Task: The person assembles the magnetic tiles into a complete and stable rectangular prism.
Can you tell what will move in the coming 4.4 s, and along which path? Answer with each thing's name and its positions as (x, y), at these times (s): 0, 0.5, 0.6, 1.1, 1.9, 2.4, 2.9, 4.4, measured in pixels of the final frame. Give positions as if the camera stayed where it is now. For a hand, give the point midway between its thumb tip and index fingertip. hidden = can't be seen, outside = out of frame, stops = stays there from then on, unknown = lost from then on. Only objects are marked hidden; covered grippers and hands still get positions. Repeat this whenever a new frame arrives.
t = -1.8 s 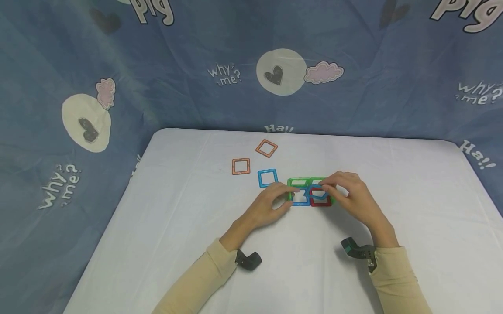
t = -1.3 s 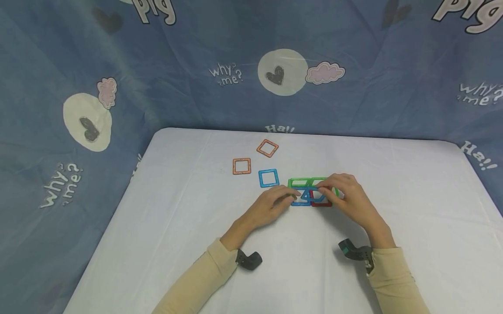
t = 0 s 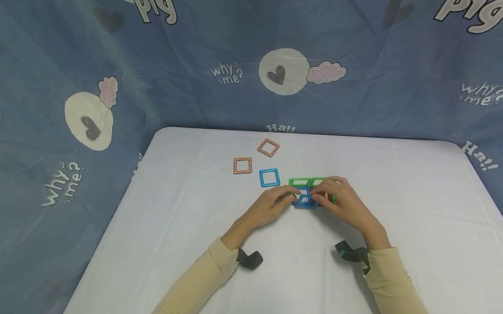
right hand: (305, 197) (301, 198) (301, 198) (301, 198) (300, 199) (298, 200) (296, 200) (336, 185)

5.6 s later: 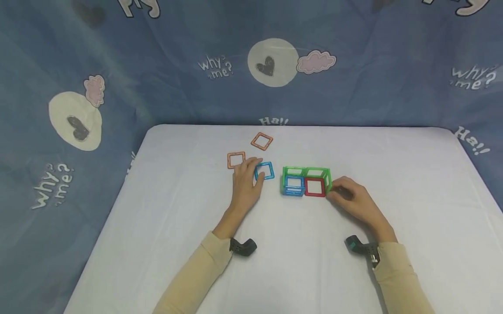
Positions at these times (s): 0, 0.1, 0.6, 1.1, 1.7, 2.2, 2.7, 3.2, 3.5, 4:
blue square magnetic tile: (264, 171) (264, 171) (263, 171) (260, 170) (261, 166) (281, 175) (300, 183) (311, 183) (313, 185) (315, 190)
left hand: (256, 166) (256, 166) (259, 172) (256, 171) (247, 162) (265, 173) (284, 180) (295, 181) (297, 181) (301, 187)

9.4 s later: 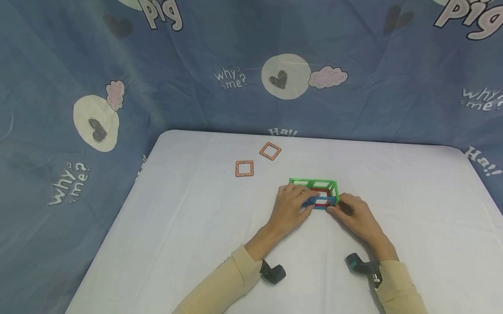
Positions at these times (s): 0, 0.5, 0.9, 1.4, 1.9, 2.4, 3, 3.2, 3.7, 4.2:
orange square magnetic tile: (244, 168) (244, 168) (244, 168) (244, 168) (244, 168) (248, 169) (252, 166) (254, 165) (271, 169) (283, 172)
left hand: (307, 199) (302, 185) (269, 167) (240, 165) (242, 167) (245, 168) (250, 164) (252, 163) (268, 167) (280, 174)

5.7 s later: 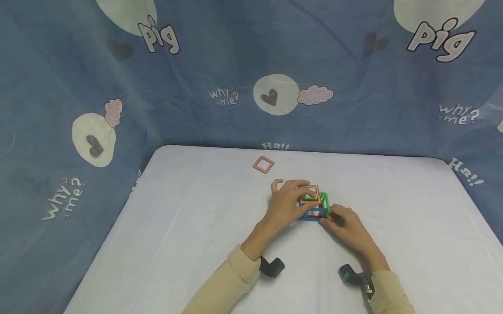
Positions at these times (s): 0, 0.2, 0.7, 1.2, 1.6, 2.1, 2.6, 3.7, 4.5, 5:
orange square magnetic tile: (310, 194) (313, 195) (317, 197) (318, 198) (318, 198) stops
left hand: (309, 201) (311, 201) (314, 199) (316, 201) (314, 202) (314, 207) (314, 209) (314, 210) (317, 205) (306, 188)

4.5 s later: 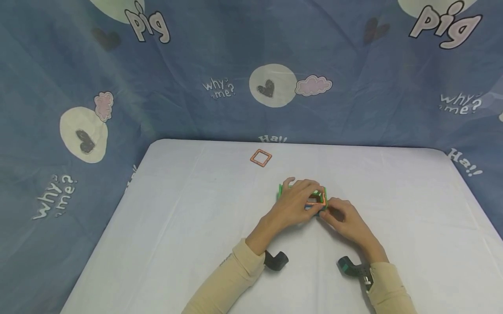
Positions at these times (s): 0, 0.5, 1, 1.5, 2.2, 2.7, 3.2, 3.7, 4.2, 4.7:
orange square magnetic tile: (261, 158) (261, 158) (261, 158) (261, 158) (261, 160) (260, 161) (267, 161) (271, 166) (277, 171) (282, 178)
left hand: (315, 199) (303, 182) (268, 160) (261, 161) (254, 167) (254, 168) (260, 167) (263, 173) (268, 177) (271, 183)

